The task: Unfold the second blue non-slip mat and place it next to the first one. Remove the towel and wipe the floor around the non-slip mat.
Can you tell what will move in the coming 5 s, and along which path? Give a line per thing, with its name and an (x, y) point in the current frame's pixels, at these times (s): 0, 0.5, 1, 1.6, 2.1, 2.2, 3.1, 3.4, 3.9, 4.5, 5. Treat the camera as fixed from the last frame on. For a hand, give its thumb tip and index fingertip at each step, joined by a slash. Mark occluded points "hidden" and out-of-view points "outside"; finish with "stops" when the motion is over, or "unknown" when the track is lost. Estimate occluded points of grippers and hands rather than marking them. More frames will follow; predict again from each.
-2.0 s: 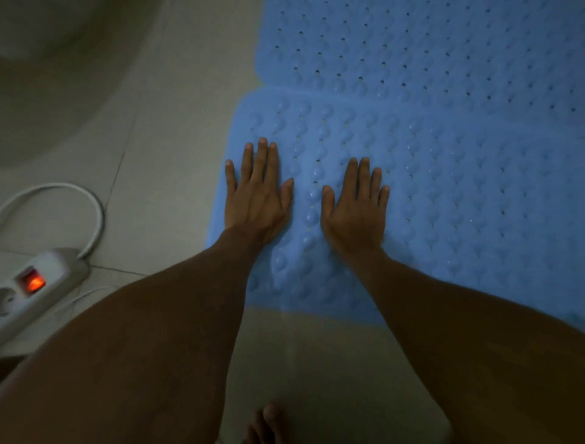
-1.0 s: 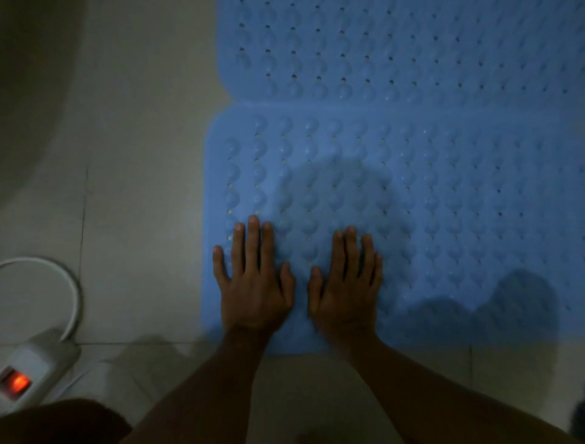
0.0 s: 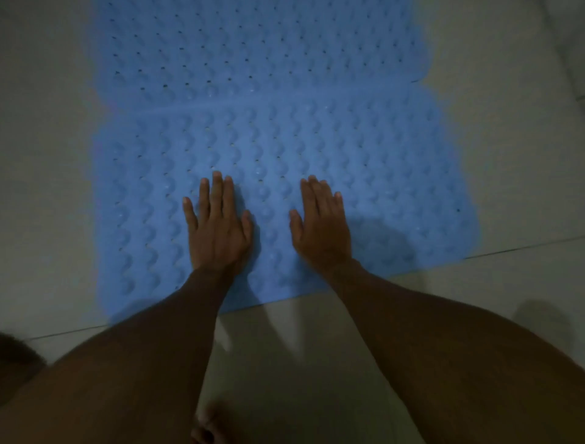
left hand: (245, 210)/(223, 181) (388, 205)/(366, 182) (392, 206)/(371, 179) (390, 208)/(365, 184) stops
right hand: (296, 211)/(306, 185) (411, 198)/(419, 175) (418, 205)/(427, 177) (415, 206)/(425, 177) (415, 207)/(423, 181) (416, 207)/(423, 183) unknown

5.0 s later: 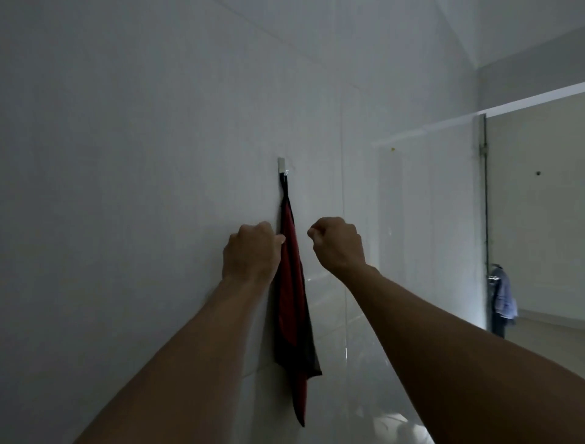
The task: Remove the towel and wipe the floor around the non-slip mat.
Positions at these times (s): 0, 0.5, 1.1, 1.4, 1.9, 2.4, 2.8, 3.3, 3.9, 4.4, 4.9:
red and black towel: (294, 307) (319, 292) (372, 256) (487, 274) outside hidden hidden hidden hidden hidden hidden
left hand: (283, 232)/(266, 237) (277, 253)/(271, 262) (297, 193)/(290, 197) (379, 195)/(376, 204) (548, 239)/(556, 225) unknown
right hand: (312, 230)/(310, 234) (290, 209)/(291, 213) (351, 175)/(354, 177) (420, 193)/(425, 209) outside unknown

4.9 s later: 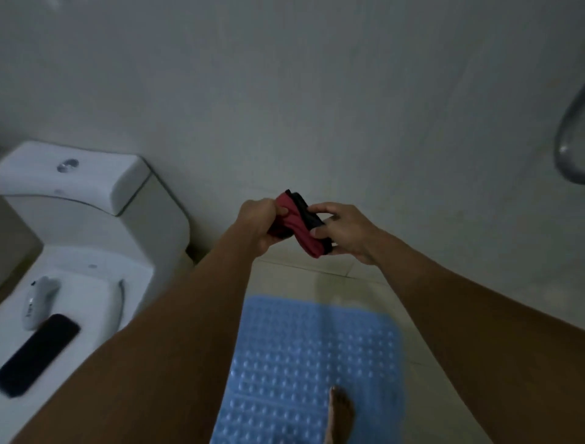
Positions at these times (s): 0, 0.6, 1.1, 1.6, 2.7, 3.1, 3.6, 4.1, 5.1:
red and black towel: (300, 222) (281, 275) (275, 281) (266, 277) (337, 284) (372, 292) (414, 310) (434, 348) (431, 402)
left hand: (281, 218)/(287, 209) (273, 271)/(274, 270) (266, 273)/(268, 271) (247, 275)/(245, 266) (317, 283)/(313, 273) (354, 298)/(351, 286) (369, 306)/(365, 292) (407, 337)/(414, 326) (409, 364)/(418, 355)
right hand: (311, 233)/(306, 209) (293, 276)/(286, 271) (280, 285)/(281, 283) (263, 281)/(260, 269) (336, 288)/(341, 281) (373, 297)/(378, 292) (412, 315)/(422, 315) (428, 352)/(441, 346) (420, 389)/(434, 392)

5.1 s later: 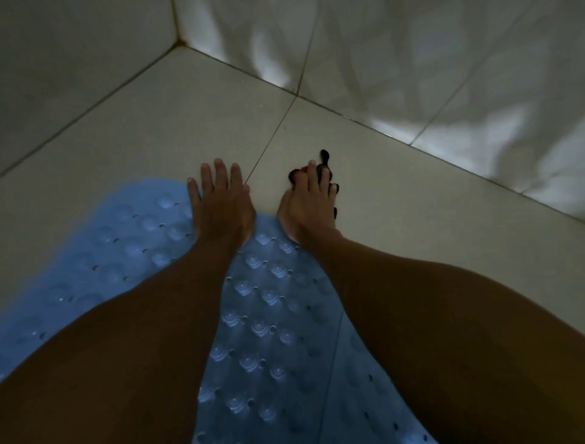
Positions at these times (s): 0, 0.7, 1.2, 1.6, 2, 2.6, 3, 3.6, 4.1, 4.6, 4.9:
red and black towel: (315, 180) (449, 232) (550, 294) outside outside outside outside outside outside outside outside
left hand: (243, 188)/(231, 164) (365, 230)/(346, 203) (501, 305)/(486, 273) (573, 359)/(560, 320) (578, 364)/(568, 328) (579, 367)/(573, 332) (577, 363)/(567, 330) outside/(576, 378) outside outside outside
right hand: (292, 189)/(300, 170) (433, 239)/(432, 221) (536, 295)/(538, 276) outside outside outside outside outside outside outside outside

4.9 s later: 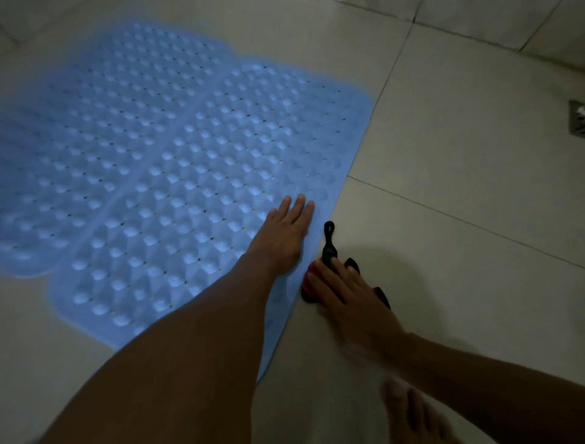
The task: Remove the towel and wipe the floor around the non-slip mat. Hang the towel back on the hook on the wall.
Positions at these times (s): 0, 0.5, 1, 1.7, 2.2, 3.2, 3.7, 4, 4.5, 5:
red and black towel: (335, 279) (271, 418) outside (56, 392) outside outside outside outside (21, 434) outside
left hand: (294, 232)/(308, 197) (258, 275)/(253, 242) (150, 320)/(143, 284) outside outside outside outside outside outside outside
right hand: (321, 301)/(311, 274) (266, 443)/(241, 437) outside (56, 395)/outside outside outside outside outside (0, 389)/outside outside

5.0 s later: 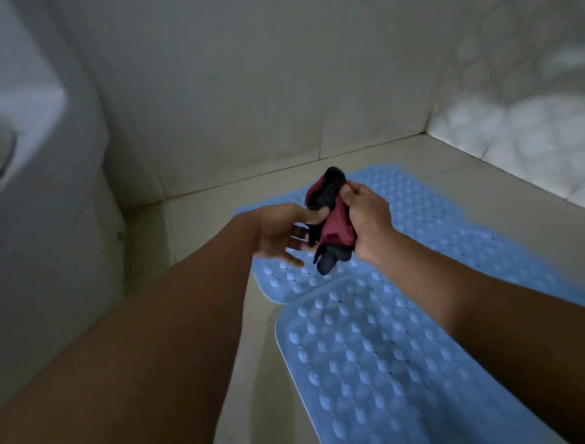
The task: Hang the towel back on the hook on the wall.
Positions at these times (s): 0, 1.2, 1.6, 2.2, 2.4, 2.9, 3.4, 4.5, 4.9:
red and black towel: (331, 222) (562, 208) outside hidden hidden hidden hidden hidden hidden
left hand: (326, 214)/(324, 231) (575, 188)/(573, 189) outside unknown
right hand: (342, 188)/(335, 183) outside outside unknown

